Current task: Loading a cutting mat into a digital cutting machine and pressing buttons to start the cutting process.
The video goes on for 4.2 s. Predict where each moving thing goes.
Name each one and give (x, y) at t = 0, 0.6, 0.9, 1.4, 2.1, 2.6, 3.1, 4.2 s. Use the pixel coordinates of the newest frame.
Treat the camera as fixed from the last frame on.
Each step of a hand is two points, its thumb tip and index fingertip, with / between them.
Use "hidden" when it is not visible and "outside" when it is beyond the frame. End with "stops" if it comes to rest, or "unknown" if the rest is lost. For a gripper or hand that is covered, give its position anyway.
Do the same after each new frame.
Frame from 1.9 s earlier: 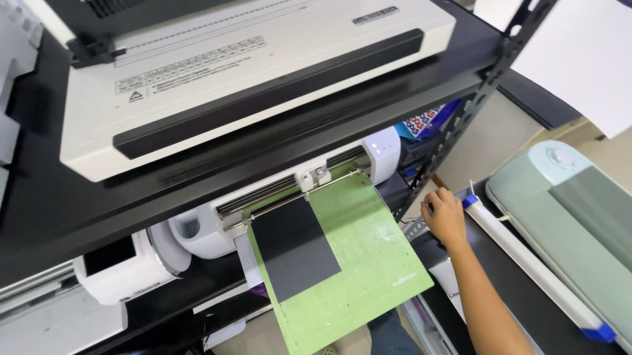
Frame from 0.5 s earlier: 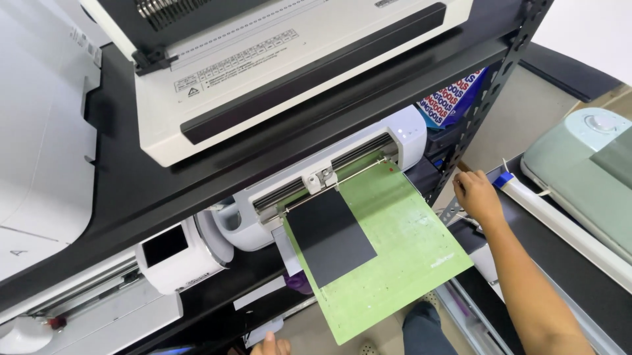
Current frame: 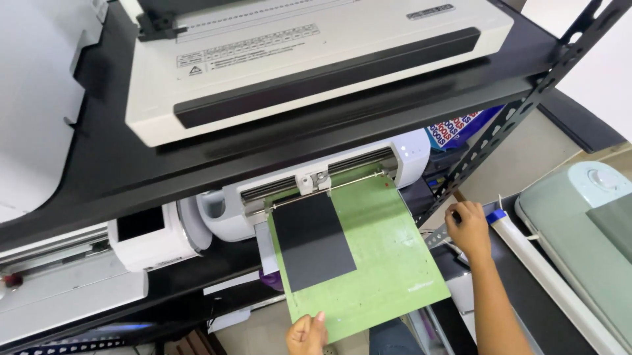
left hand: (322, 318)/(309, 344) (295, 298)/(285, 326) (290, 307)/(280, 330) (280, 338)/outside unknown
right hand: (449, 213)/(448, 211) (420, 198)/(417, 191) (400, 188)/(405, 187) (407, 190)/(409, 188) (478, 276)/(481, 261) (470, 271)/(481, 251) outside/(341, 338) (410, 251)/(433, 267)

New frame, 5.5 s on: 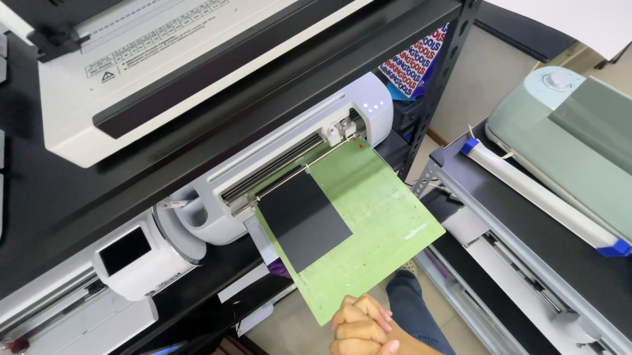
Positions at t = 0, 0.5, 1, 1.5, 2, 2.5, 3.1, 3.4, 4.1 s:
left hand: (347, 310)/(342, 323) (470, 300)/(448, 279) (389, 327)/(336, 280) (332, 301)/(275, 291) (328, 302)/(297, 279) (271, 268)/(253, 252) (241, 243)/(244, 255) stops

